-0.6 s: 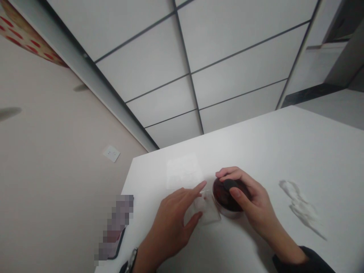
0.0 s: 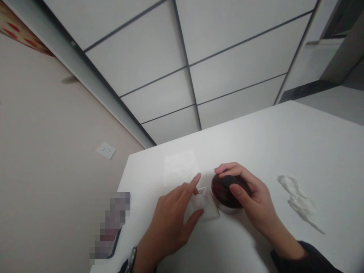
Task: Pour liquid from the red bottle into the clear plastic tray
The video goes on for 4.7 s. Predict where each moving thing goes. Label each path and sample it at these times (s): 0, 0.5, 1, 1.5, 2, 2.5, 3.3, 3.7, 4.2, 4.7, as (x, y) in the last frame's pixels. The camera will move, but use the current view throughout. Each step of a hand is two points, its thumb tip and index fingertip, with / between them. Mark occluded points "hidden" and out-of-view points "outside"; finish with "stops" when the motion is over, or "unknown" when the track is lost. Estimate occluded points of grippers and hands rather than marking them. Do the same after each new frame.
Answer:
left hand: (199, 209)/(202, 174) (206, 206)/(203, 201) (202, 209)/(203, 184) (204, 209)/(191, 177) (205, 203)/(205, 198) (199, 208)/(201, 180) (186, 223)/(168, 180) (106, 228)/(106, 199) (164, 230)/(162, 199) (197, 211)/(198, 181)

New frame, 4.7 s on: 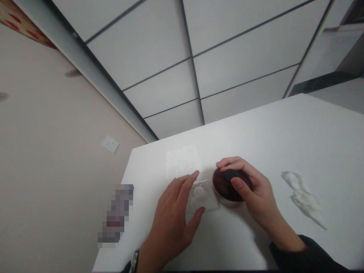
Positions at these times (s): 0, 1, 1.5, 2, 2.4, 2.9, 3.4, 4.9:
left hand: (197, 203)/(198, 174) (197, 198)/(190, 165) (200, 199)/(191, 167) (199, 197)/(196, 169) (204, 197)/(195, 167) (202, 195)/(199, 169) (192, 216)/(172, 178) (183, 209)/(175, 189)
right hand: (228, 177)/(223, 175) (228, 177)/(222, 174) (229, 177)/(223, 175) (227, 177)/(222, 175) (228, 178)/(222, 176) (228, 176)/(222, 176) (229, 179)/(219, 174) (191, 226)/(183, 205)

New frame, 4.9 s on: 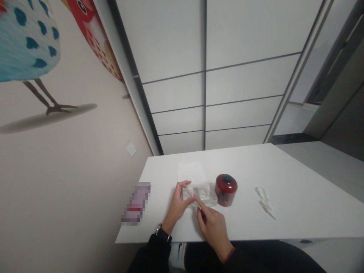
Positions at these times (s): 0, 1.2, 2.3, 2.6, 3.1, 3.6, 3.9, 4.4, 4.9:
white pump top with tube: (189, 190) (189, 192) (190, 190) (186, 185) (184, 179) (178, 162) (181, 166) (183, 167) (185, 167)
left hand: (196, 197)/(189, 186) (198, 200)/(193, 188) (192, 193)/(193, 188) (189, 187)/(186, 182) (187, 180)/(184, 177) (179, 160)/(178, 160) (184, 163)/(182, 162) (185, 166)/(184, 164) (189, 167)/(188, 160)

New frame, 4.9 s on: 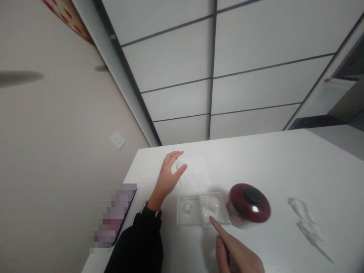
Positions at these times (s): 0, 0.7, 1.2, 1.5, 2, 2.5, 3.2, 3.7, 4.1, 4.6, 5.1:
dark red round bottle: (248, 206) (248, 206) (248, 206) (248, 206) (248, 206) (248, 206) (248, 206) (248, 206) (248, 206) (248, 206) (241, 210)
white pump top with tube: (213, 203) (210, 202) (214, 206) (212, 207) (211, 204) (209, 190) (207, 190) (184, 160) (193, 161) (194, 167) (194, 167)
left hand: (186, 167)/(185, 156) (217, 214)/(221, 190) (213, 225)/(215, 178) (213, 222)/(214, 174) (209, 212)/(218, 176) (210, 200)/(214, 181) (209, 201)/(214, 187) (190, 160)/(189, 154) (198, 163)/(197, 159) (212, 172)/(223, 163) (256, 204)/(264, 204)

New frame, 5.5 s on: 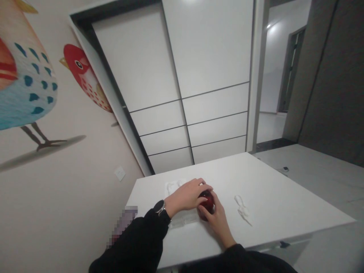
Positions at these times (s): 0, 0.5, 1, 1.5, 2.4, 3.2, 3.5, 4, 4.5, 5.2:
dark red round bottle: (206, 204) (206, 204) (206, 204) (207, 204) (208, 204) (205, 226) (202, 229) (200, 227) stops
small black bottle cap: (205, 192) (203, 191) (200, 185) (200, 177) (203, 182) stops
clear square glass bottle: (177, 220) (177, 220) (177, 220) (177, 220) (177, 220) (174, 220) (172, 227) (177, 222) stops
left hand: (206, 198)/(212, 189) (204, 194)/(207, 191) (208, 179)/(200, 185) (205, 182)/(204, 179) (202, 179)/(203, 171) (174, 231)/(167, 209) (169, 239)/(164, 212) (174, 232)/(174, 201) (175, 232)/(177, 197) (172, 232)/(179, 196)
right hand: (201, 204)/(206, 189) (201, 204)/(207, 189) (201, 205)/(207, 191) (203, 206)/(209, 192) (204, 207)/(210, 192) (202, 230)/(207, 210) (199, 235)/(205, 213) (196, 237)/(200, 213) stops

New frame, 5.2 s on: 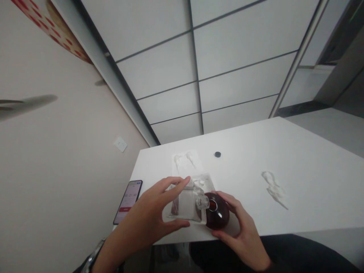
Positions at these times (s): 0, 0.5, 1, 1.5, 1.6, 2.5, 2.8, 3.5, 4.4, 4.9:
left hand: (183, 222)/(191, 179) (181, 222)/(192, 179) (181, 221)/(194, 179) (181, 220)/(196, 180) (181, 221)/(197, 180) (179, 218)/(197, 180) (178, 217)/(197, 179) (178, 217)/(198, 181) (179, 215)/(200, 181) (179, 213)/(200, 181)

